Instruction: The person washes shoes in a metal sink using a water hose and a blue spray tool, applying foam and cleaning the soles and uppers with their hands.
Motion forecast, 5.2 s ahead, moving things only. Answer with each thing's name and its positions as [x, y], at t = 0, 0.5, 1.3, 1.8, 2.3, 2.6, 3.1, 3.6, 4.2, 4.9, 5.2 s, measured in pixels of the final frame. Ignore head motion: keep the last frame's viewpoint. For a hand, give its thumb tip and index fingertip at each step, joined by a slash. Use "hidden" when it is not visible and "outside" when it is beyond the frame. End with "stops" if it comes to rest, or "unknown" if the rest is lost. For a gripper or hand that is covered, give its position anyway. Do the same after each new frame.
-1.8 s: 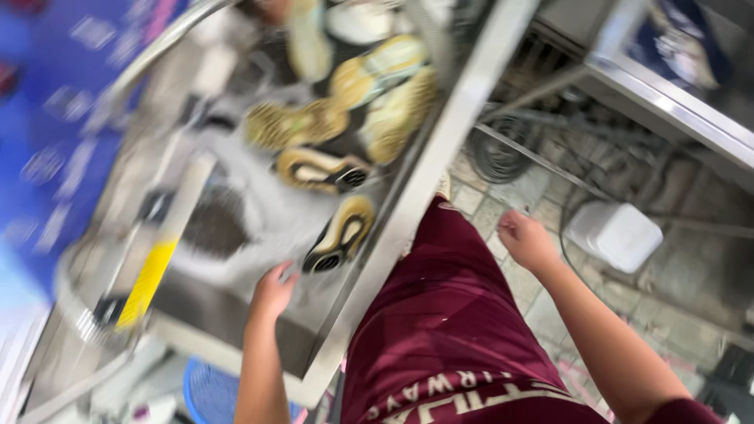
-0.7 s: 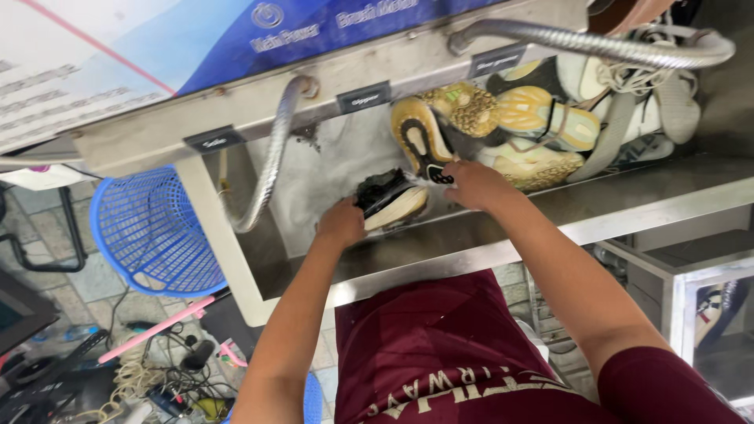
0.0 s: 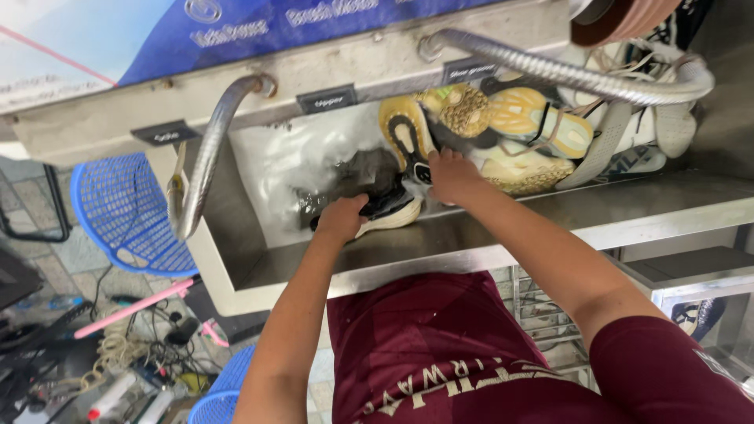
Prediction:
black sneaker with yellow and black sole: [379, 210] [337, 217] [353, 222] [304, 228] [296, 211] [296, 198] [285, 181] [278, 197] [269, 199] [263, 201] [268, 207]
left hand: [365, 222]/[366, 203] [314, 236]/[309, 229] [266, 179]/[285, 164] [191, 200]/[215, 172] [185, 168]/[217, 159] [217, 139]/[249, 131] [201, 88]/[233, 77] [201, 99]/[232, 92] [198, 86]/[227, 81] [193, 84]/[221, 80] [203, 84]/[229, 83]
right hand: [431, 193]/[437, 159] [361, 249]/[363, 225] [370, 218]/[344, 216] [328, 266]/[326, 219] [311, 241]/[312, 209] [288, 218]/[287, 198] [216, 189]/[257, 141] [193, 211]/[241, 148] [177, 210]/[218, 152] [180, 214]/[216, 155] [189, 229]/[231, 162]

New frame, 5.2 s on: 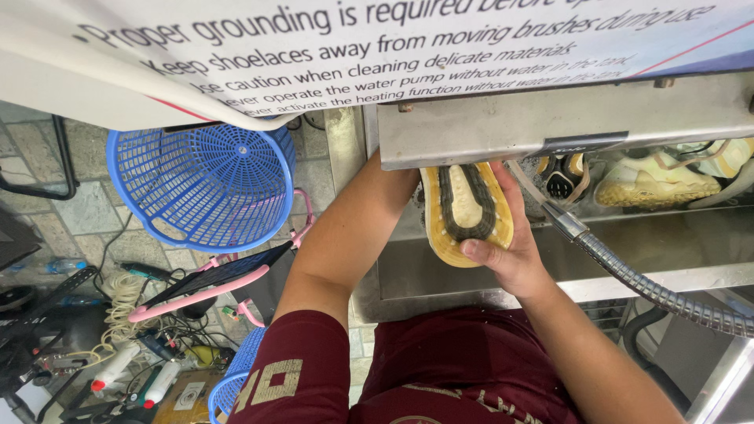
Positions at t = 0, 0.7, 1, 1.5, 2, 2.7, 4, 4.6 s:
black sneaker with yellow and black sole: [465, 206] [512, 230] [531, 262] [541, 301] [546, 306] [499, 177] [535, 224] [544, 292]
left hand: [431, 49]/[473, 53] [479, 107]/[518, 115] [464, 181]/[506, 187] [464, 278]/[517, 251] [488, 320]/[498, 242] [381, 96]/[411, 82] [427, 151]/[476, 146] [458, 268]/[506, 240]
right hand: [466, 247]/[488, 161] [532, 312]/[543, 219] [578, 346]/[570, 264] [608, 351]/[581, 271] [633, 355]/[585, 262] [557, 186]/[520, 152] [608, 283]/[580, 211] [613, 330]/[576, 248]

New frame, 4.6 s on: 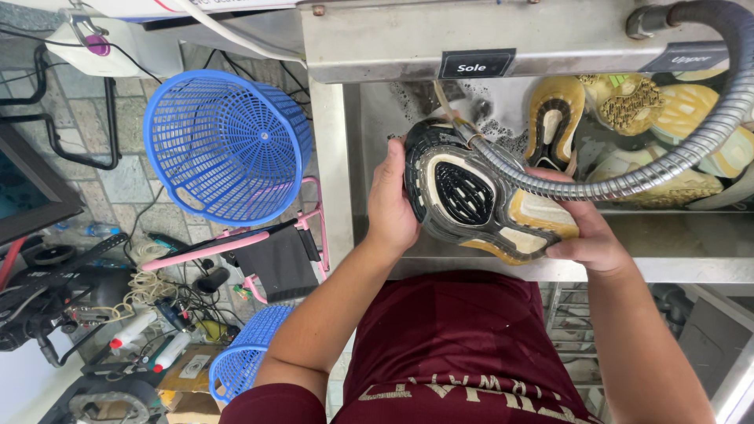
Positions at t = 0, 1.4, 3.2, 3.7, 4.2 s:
black sneaker with yellow and black sole: [485, 198] [498, 236] [378, 171] [298, 178] [369, 153]
left hand: [389, 140]/[442, 125] [443, 252]/[447, 181] [437, 215]/[322, 201] [297, 234]/[182, 192] [343, 193]/[296, 131]
right hand: [560, 256]/[533, 177] [579, 277]/[542, 203] [530, 226]/[497, 159] unknown

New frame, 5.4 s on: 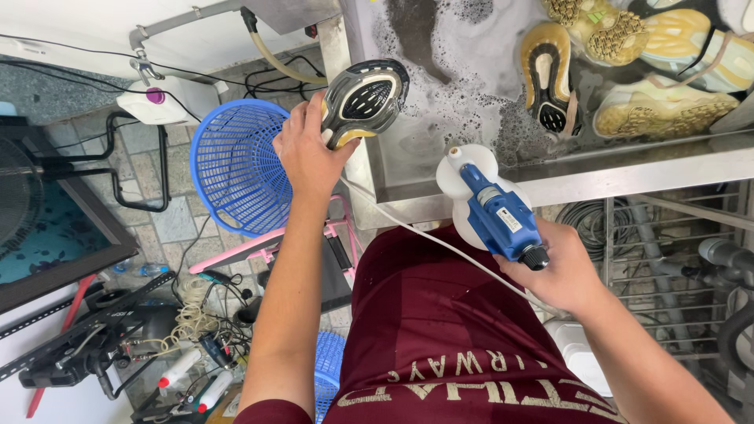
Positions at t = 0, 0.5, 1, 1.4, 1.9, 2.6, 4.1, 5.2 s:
blue spray gun with white bottle: [495, 210] [492, 211] [488, 210] [486, 206] [480, 204] [477, 201] [476, 189] [482, 182]
right hand: [502, 263]/[510, 243] [500, 264]/[505, 240] [495, 261]/[500, 237] [493, 258]/[499, 234] [489, 254]/[496, 229] [488, 253]/[493, 228] [477, 243]/[481, 218] [482, 236]/[485, 220]

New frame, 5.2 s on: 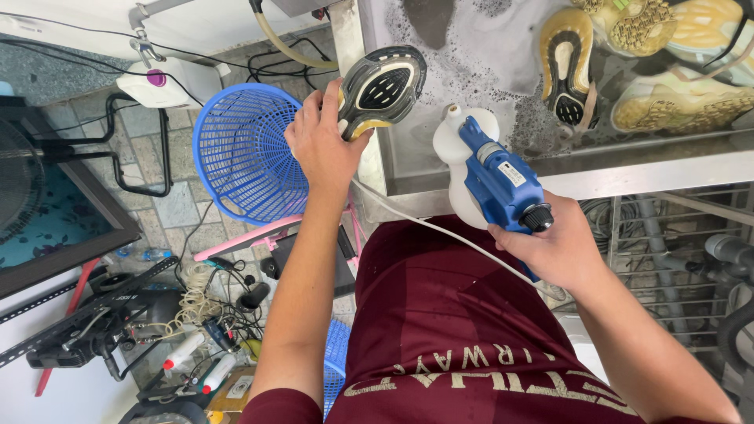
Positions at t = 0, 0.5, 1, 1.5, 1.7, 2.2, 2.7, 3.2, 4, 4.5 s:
black sneaker with yellow and black sole: [379, 93] [379, 94] [380, 93] [382, 94] [382, 93] [380, 98] [381, 97] [383, 94] [338, 82] [356, 106]
blue spray gun with white bottle: [497, 177] [492, 177] [484, 175] [469, 181] [466, 184] [486, 179] [485, 182] [474, 192] [512, 208] [501, 209]
left hand: [371, 134]/[336, 80] [372, 134]/[337, 81] [372, 134]/[337, 81] [373, 132]/[340, 80] [373, 130]/[340, 79] [377, 158]/[341, 88] [378, 156]/[342, 85] [381, 155]/[339, 84] [352, 134]/[311, 98] [356, 142]/[318, 137]
right hand: [495, 232]/[499, 216] [492, 233]/[496, 217] [488, 231]/[491, 210] [478, 239]/[481, 213] [477, 242]/[480, 216] [486, 235]/[492, 217] [484, 241]/[488, 222] [481, 249]/[484, 227] [508, 263]/[509, 240] [504, 259]/[511, 236]

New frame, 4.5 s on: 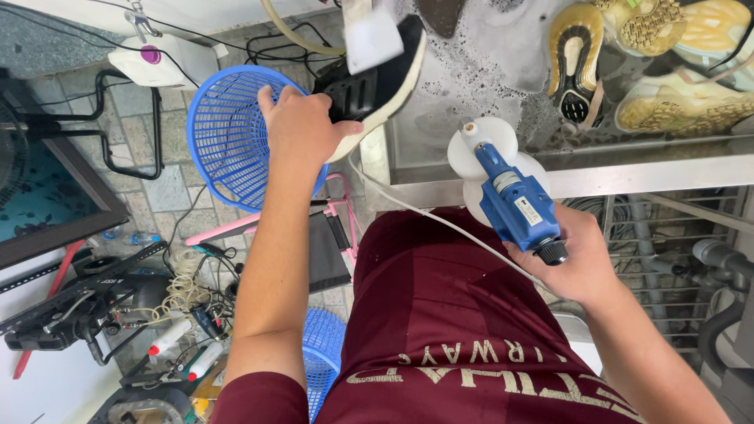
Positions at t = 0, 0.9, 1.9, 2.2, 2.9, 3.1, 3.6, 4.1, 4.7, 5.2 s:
black sneaker with yellow and black sole: [368, 88] [373, 83] [374, 83] [375, 83] [375, 83] [375, 82] [375, 81] [376, 78] [369, 60] [357, 72]
blue spray gun with white bottle: [511, 198] [525, 184] [517, 187] [521, 185] [517, 189] [510, 193] [511, 193] [510, 193] [525, 195] [521, 212]
left hand: [365, 125]/[327, 119] [362, 121]/[330, 112] [362, 122]/[332, 112] [363, 123]/[333, 113] [363, 121]/[332, 113] [364, 121]/[330, 113] [365, 121]/[335, 110] [366, 121]/[334, 111] [369, 118]/[341, 109] [372, 110]/[339, 95]

